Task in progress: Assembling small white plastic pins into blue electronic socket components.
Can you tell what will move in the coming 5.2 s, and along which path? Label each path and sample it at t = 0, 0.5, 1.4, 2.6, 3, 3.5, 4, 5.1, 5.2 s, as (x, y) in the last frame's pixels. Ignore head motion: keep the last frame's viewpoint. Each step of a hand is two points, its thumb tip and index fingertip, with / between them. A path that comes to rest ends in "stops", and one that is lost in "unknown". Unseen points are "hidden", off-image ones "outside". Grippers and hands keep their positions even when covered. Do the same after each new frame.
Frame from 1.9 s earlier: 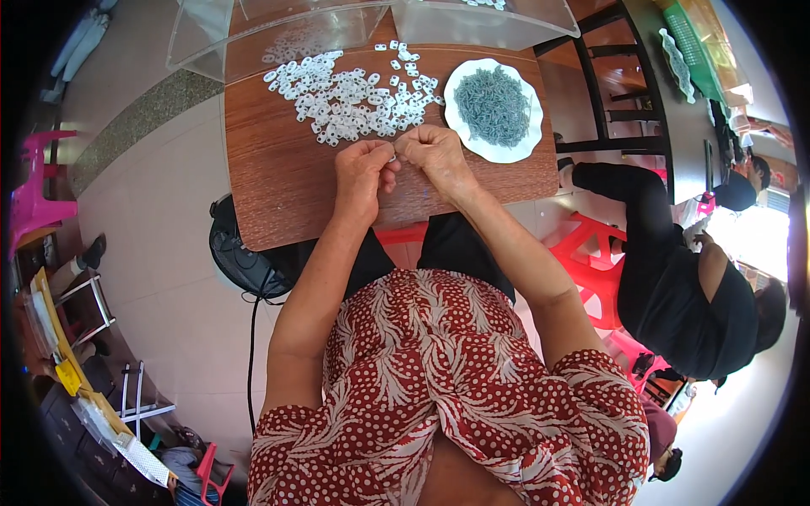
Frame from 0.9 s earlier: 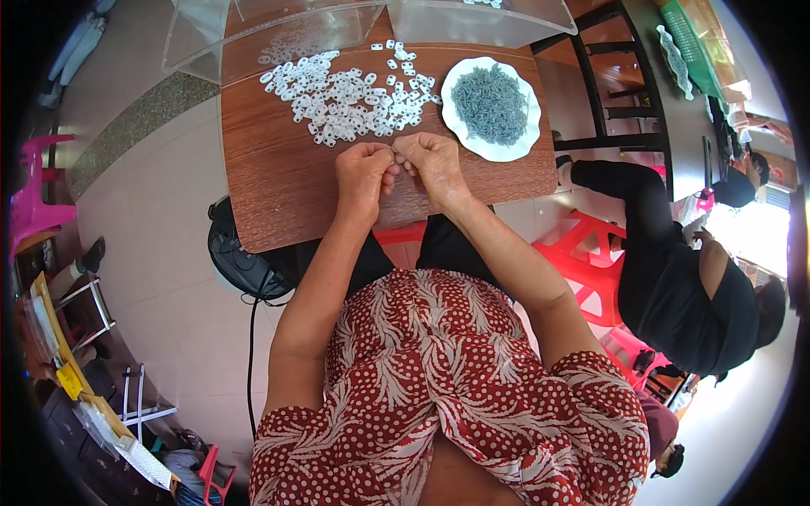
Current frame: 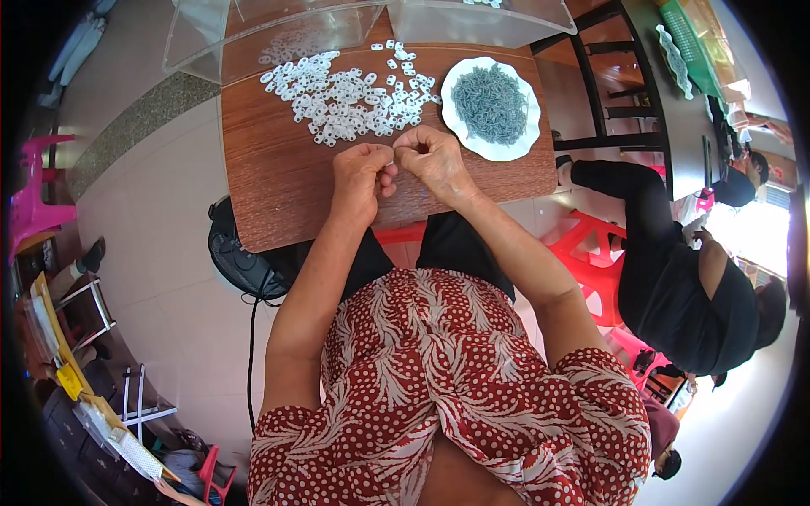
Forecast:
white plastic two-hole piece: (390, 163) (378, 159) (395, 176) (393, 183) (392, 184) (393, 182) (384, 185) (379, 186) (378, 187)
small metal spring: hidden hidden hidden (401, 184) (401, 181) (401, 181) (391, 183) (384, 185) (383, 184)
left hand: (391, 151)/(390, 155) (378, 150)/(376, 153) (393, 164)/(393, 163) (395, 184)/(396, 180) (398, 186)/(399, 183) (392, 182)/(395, 178) (383, 182)/(388, 181) (376, 181)/(380, 183) (375, 183)/(380, 184)
right hand: (400, 152)/(398, 149) (413, 134)/(414, 132) (403, 159)/(402, 156) (410, 180)/(407, 176) (409, 182)/(408, 185) (411, 177)/(401, 172) (403, 178)/(396, 177) (394, 177)/(388, 182) (394, 173)/(387, 176)

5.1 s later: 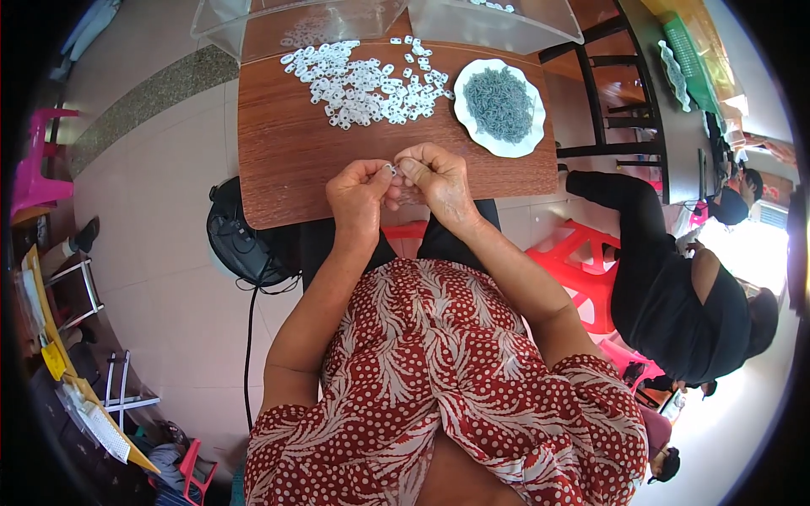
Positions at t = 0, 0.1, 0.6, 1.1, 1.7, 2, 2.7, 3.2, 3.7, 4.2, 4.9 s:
white plastic two-hole piece: (391, 170) (390, 170) (360, 169) (360, 163) (360, 157) (370, 148) (386, 151) (397, 158) stops
white plastic two-hole cover piece: hidden hidden hidden hidden hidden (394, 114) (399, 150) stops
small metal spring: (396, 170) (395, 169) (363, 162) (364, 157) (366, 151) (374, 141) (389, 145) (401, 153) (404, 156) (403, 157) hidden
left hand: (389, 165)/(392, 167) (388, 167)/(392, 168) (354, 166)/(359, 166) (355, 160)/(360, 160) (357, 155)/(361, 155) (365, 146)/(369, 146) (381, 147)/(386, 148) (393, 156)/(393, 152) (399, 160)/(399, 158) stops
right hand: (407, 162)/(401, 166) (407, 159)/(400, 161) (392, 122)/(391, 114) (398, 91)/(395, 82) (402, 92)/(400, 85) (398, 109)/(389, 105) (407, 151)/(404, 144) (422, 143)/(417, 140) (419, 145)/(416, 141) (415, 145)/(417, 143) (414, 151)/(414, 143)

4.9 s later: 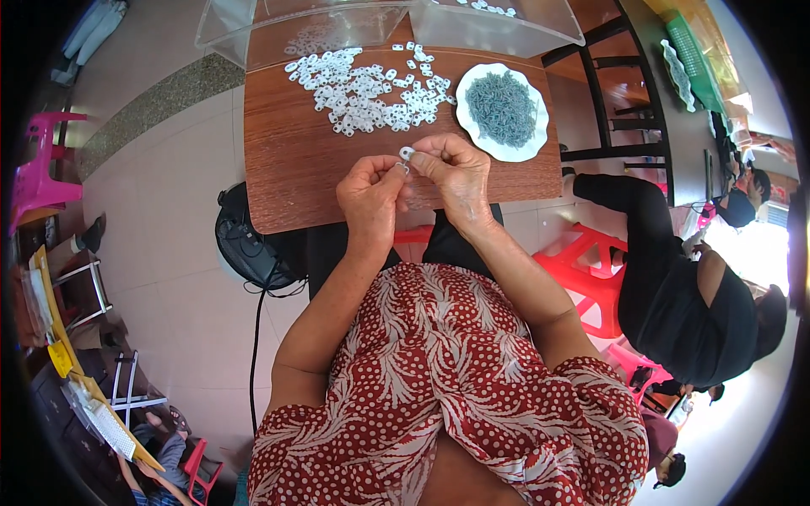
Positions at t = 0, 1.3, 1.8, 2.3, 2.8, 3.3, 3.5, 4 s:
left hand: (401, 165)/(401, 163) (404, 164)/(402, 148) (399, 158)/(399, 145) (401, 159)/(403, 145) (405, 162)/(405, 143) (410, 163)/(410, 146) (411, 164)/(411, 148) (411, 162)/(409, 141)
right hand: (415, 157)/(416, 149) (414, 161)/(411, 154) (410, 174)/(410, 151) (413, 171)/(414, 147) (416, 171)/(419, 146) stops

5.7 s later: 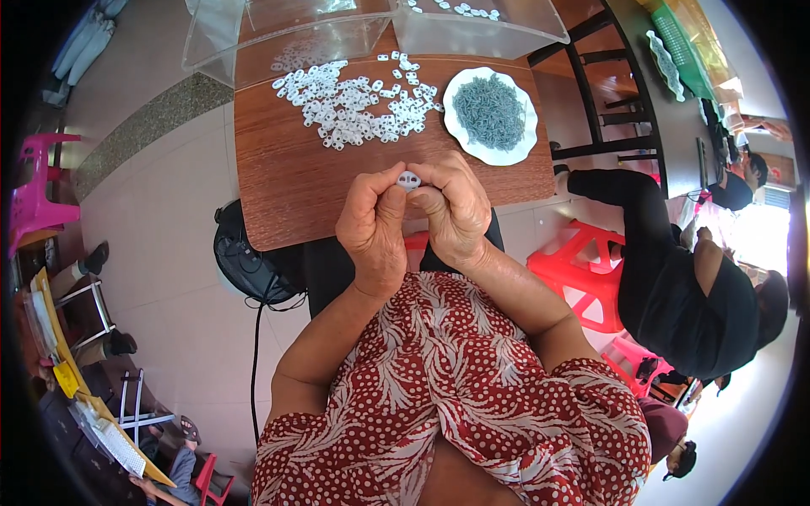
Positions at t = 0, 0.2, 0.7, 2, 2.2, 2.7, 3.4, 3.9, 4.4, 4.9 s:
white plastic two-hole piece: hidden hidden hidden (393, 142) (389, 151) (388, 167) (390, 168) (393, 174) stops
left hand: (401, 186)/(403, 170) (400, 184)/(400, 170) (389, 182)/(388, 170) (381, 146)/(383, 144) (380, 150)/(379, 150) (382, 167)/(378, 165) (392, 169)/(391, 164) (396, 176)/(397, 173) (398, 179)/(398, 177) (398, 182)/(398, 179)
right hand: (407, 192)/(417, 167) (404, 191)/(414, 169) (412, 176)/(416, 160) (424, 140)/(420, 132) (419, 144)/(414, 138) (418, 146)/(420, 143) (400, 163)/(402, 155) (409, 179)/(410, 163) stops

